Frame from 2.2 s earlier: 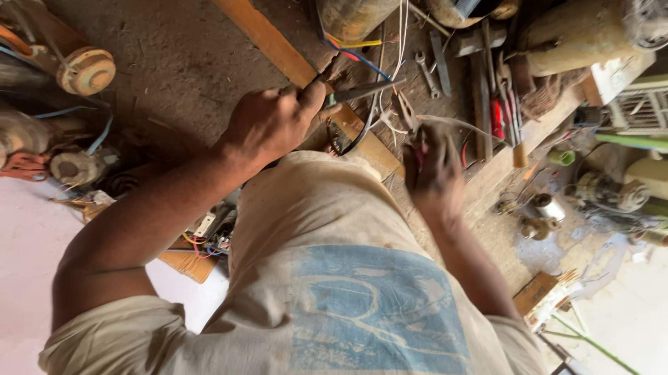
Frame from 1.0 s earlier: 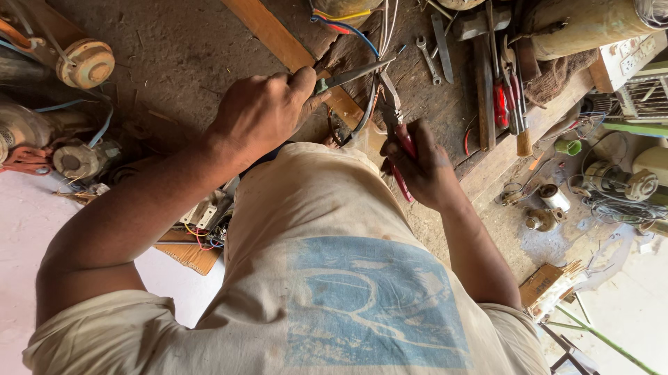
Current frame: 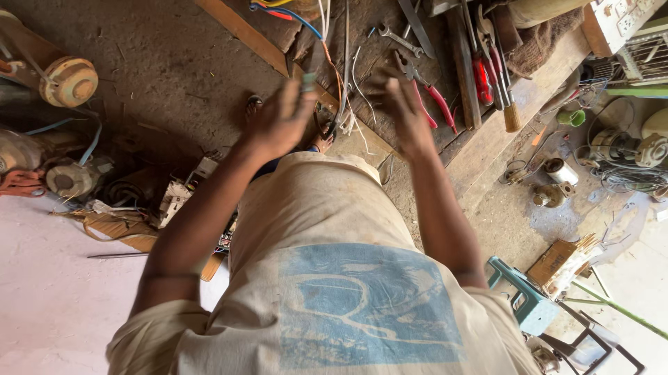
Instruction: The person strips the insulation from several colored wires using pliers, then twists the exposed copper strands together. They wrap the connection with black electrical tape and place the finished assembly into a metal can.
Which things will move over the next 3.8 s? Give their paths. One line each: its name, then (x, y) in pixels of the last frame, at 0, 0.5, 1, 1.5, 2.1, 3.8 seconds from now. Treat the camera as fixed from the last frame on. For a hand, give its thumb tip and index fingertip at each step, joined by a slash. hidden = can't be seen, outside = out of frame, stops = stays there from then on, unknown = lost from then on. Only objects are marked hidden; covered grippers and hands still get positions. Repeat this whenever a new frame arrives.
green-handled long-nose pliers: (310, 71) (399, 78) (288, 48) (286, 43) (312, 96) (403, 52)
spliced colored and white wires: (319, 37) (278, 36) (259, 19) (250, 14) outside outside
left hand: (311, 87)/(308, 91) (286, 86)/(294, 78) (261, 73)/(269, 60) (251, 72)/(258, 55) (212, 4)/outside unknown
right hand: (389, 67)/(377, 53) (379, 94)/(382, 70) (306, 68)/(296, 29) (294, 68)/(295, 61) (315, 117)/(320, 108) outside

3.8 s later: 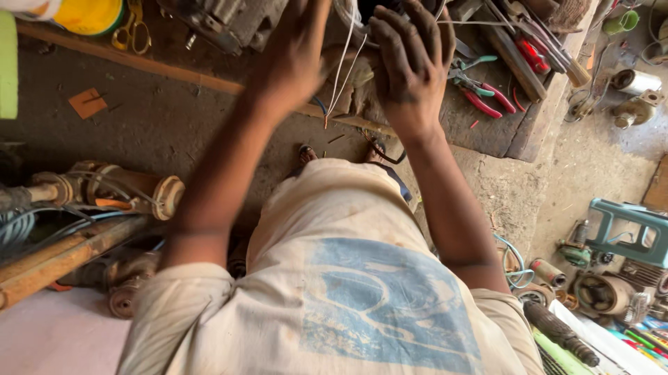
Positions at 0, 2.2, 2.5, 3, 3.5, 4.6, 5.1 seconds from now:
black electrical tape roll: hidden hidden (420, 101) (400, 139) (317, 130) (348, 156) (327, 150)
red plastic tape wrapper: hidden hidden hidden (397, 135) (317, 121) (325, 145) (303, 164)
right hand: (371, 48)/(377, 16) outside (439, 119)/(424, 105) (425, 146)/(399, 138) (358, 164)/(368, 149) (356, 174)/(357, 129) (339, 163)/(343, 131)

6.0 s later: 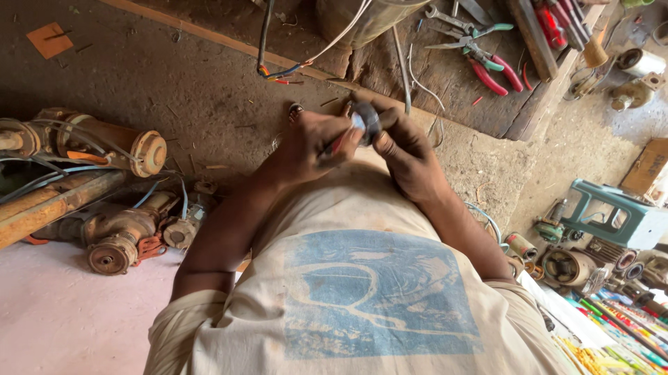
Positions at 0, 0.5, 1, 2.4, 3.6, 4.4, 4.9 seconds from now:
black electrical tape roll: (364, 123) (421, 103) (423, 162) (443, 131) (372, 114) (363, 128) (360, 136)
left hand: (358, 138)/(341, 145) (298, 169)/(292, 142) (414, 189)/(420, 180) (393, 127)/(388, 119) (308, 132)/(303, 116) (342, 153)/(340, 137) (348, 147)/(341, 131)
right hand: (377, 138)/(366, 128) (442, 129)/(429, 109) (432, 142)/(407, 147) (493, 129)/(458, 142) (376, 146)/(367, 131) (373, 151)/(361, 144) (377, 155)/(362, 151)

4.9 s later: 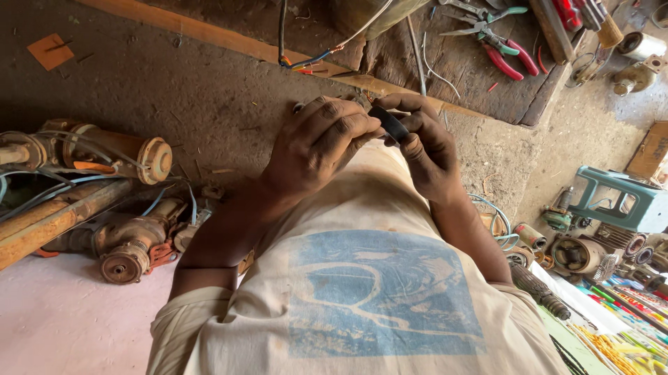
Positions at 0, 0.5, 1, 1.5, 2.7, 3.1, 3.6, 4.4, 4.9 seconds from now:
black electrical tape roll: (389, 124) (402, 138) (400, 138) (391, 141) (396, 143) (391, 144) (391, 133) (372, 76) (352, 64)
left hand: (378, 136)/(372, 120) (381, 160)/(375, 131) (391, 148)/(392, 130) (380, 146)/(379, 131) (385, 140)/(392, 114) (382, 132)/(391, 109) (374, 125)/(378, 111) (334, 78)/(321, 69) (340, 67)/(335, 41)
right hand: (408, 143)/(388, 140) (443, 113)/(403, 131) (437, 131)/(396, 126) (423, 130)/(387, 132) (431, 127)/(396, 135) (425, 128)/(394, 133) (426, 116)/(393, 122) (376, 96)/(376, 84) (354, 83)/(357, 74)

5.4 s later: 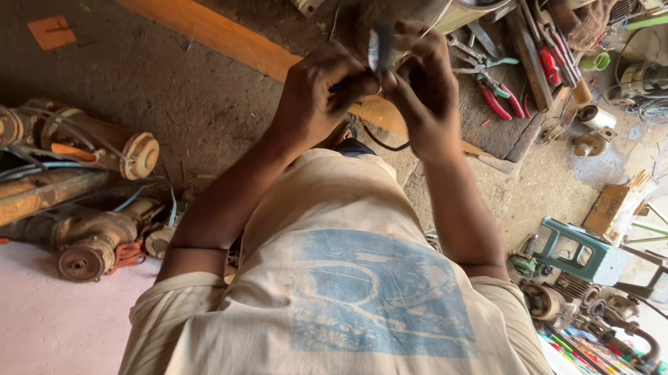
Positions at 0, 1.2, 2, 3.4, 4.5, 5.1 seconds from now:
black electrical tape roll: (381, 49) (364, 42) (353, 47) (377, 47) (366, 32) (361, 41)
spliced colored and white wires: (367, 75) (376, 65) (373, 59) (365, 60) (383, 50) (378, 52)
left hand: (372, 82)/(363, 81) (367, 78)/(352, 75) (368, 58)/(352, 69) (370, 78)/(357, 68) (375, 54)/(355, 72) (370, 48)/(346, 60)
right hand: (385, 81)/(394, 48) (403, 72)/(420, 47) (368, 80)/(379, 50) (409, 63)/(419, 28) (375, 74)/(388, 65) (392, 70)/(398, 43)

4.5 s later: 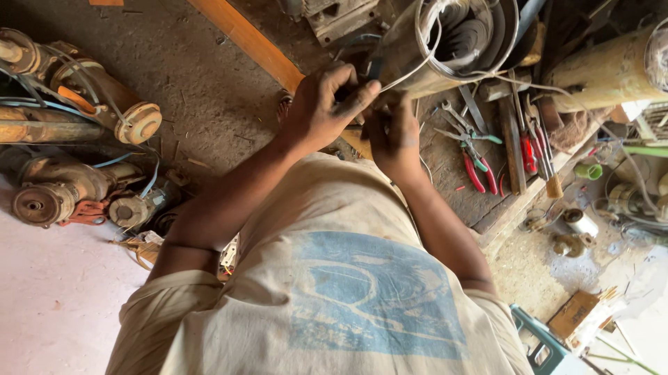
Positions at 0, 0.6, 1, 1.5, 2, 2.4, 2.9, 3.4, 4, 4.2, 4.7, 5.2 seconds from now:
black electrical tape roll: (371, 71) (365, 77) (366, 104) (370, 102) (416, 125) (364, 126) (352, 128) (353, 116) (363, 83) (359, 119) (366, 101) (370, 92)
spliced colored and white wires: (381, 90) (376, 90) (379, 91) (381, 85) (359, 85) (363, 99) (367, 100) (363, 100) (366, 103) (372, 105) (379, 102) (386, 105)
left hand: (373, 91)/(353, 102) (370, 85)/(347, 89) (373, 85)/(359, 83) (369, 80)/(368, 79) (345, 99)/(339, 77) (326, 114)/(343, 109) (336, 131)/(337, 111) (339, 111)/(351, 80) (352, 101)/(344, 91) (346, 99)/(345, 94) (353, 100)/(348, 100) (372, 96)/(357, 102)
right hand: (371, 111)/(384, 105) (385, 110)/(396, 88) (369, 112)/(368, 93) (374, 106)/(373, 96) (417, 138)/(415, 101) (359, 141)/(356, 129) (337, 144)/(353, 136) (350, 127)/(351, 125) (362, 110)/(387, 90) (376, 126)/(401, 108) (362, 121)/(376, 115) (369, 118)/(380, 108)

